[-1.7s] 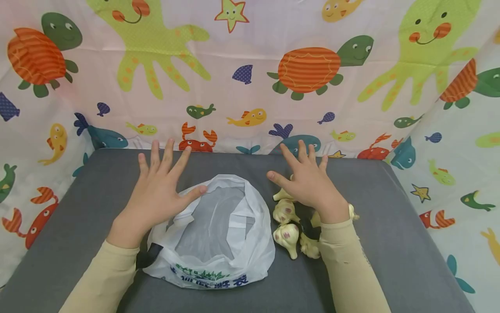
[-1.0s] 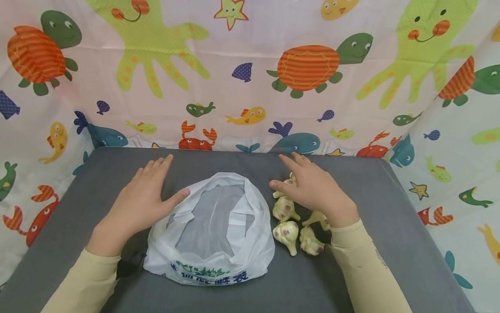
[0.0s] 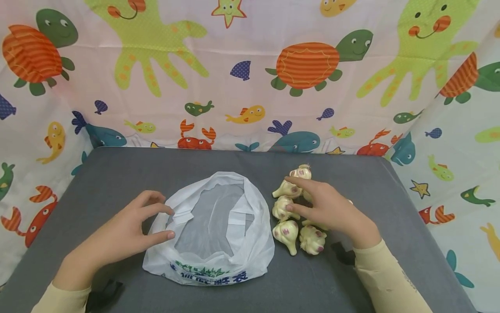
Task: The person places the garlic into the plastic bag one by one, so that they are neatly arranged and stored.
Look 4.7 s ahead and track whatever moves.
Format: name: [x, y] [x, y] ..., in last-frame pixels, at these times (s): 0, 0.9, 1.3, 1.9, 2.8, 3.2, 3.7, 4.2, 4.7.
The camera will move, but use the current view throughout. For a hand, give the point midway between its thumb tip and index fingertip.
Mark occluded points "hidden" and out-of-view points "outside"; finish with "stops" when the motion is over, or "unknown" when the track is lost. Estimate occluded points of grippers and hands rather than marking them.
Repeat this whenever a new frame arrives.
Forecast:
garlic bulb: [283, 209] [282, 207] [281, 207] [282, 206] [283, 201] [282, 197] [284, 193] [279, 187] [268, 184]
left hand: [177, 225] [176, 246] [180, 241] [176, 247] [171, 240] stops
right hand: [287, 194] [281, 205] [279, 202] [279, 201] [283, 195] [281, 193] [283, 189] [276, 184] [265, 181]

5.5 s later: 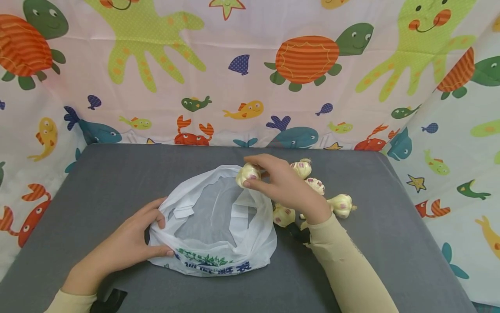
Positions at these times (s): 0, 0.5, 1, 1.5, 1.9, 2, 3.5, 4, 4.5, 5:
garlic bulb: [248, 177] [237, 175] [225, 177] [218, 180] [217, 184] stops
right hand: [247, 172] [234, 171] [223, 172] [216, 176] [214, 179] [214, 180] [215, 181] [224, 174] [233, 165] [251, 154]

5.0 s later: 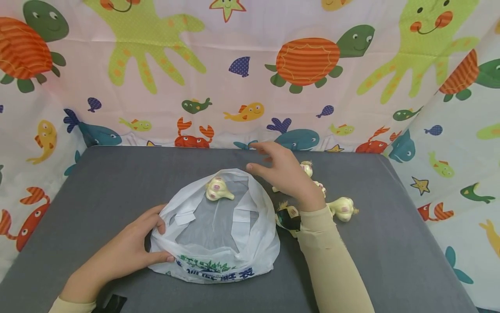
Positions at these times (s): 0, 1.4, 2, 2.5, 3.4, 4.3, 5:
right hand: [251, 157] [291, 145] [298, 149] [300, 155] [298, 164] [303, 158] [304, 151]

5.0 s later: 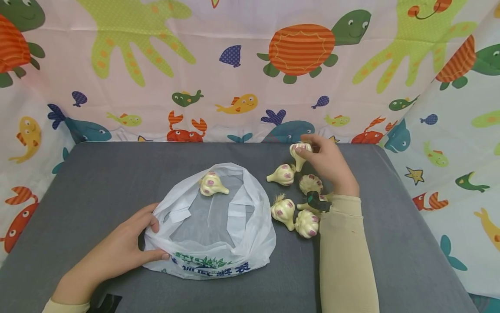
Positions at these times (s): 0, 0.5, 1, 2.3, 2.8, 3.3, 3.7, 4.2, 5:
garlic bulb: [301, 153] [294, 152] [283, 153] [253, 163] [242, 170] [235, 175] [231, 177] [227, 181] [225, 183]
right hand: [299, 144] [292, 144] [281, 144] [250, 155] [238, 162] [231, 167] [227, 171] [223, 174] [220, 177]

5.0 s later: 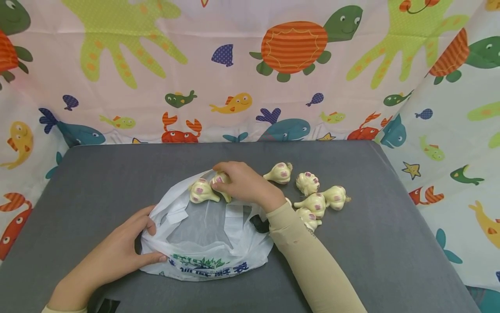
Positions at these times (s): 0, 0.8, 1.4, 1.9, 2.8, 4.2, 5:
right hand: [216, 177] [218, 175] [230, 163] [244, 156] [260, 151] [274, 157] [275, 165]

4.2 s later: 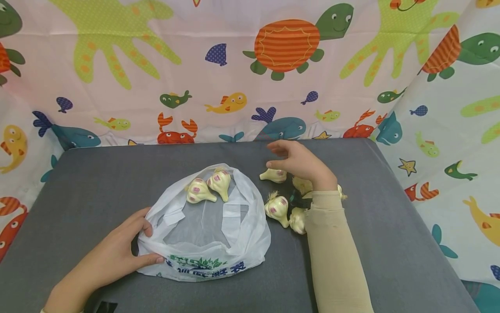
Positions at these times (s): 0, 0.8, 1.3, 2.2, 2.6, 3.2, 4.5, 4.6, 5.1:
garlic bulb: [276, 174] [275, 172] [275, 172] [275, 172] [275, 171] [274, 170] [270, 166] [268, 166] [260, 167]

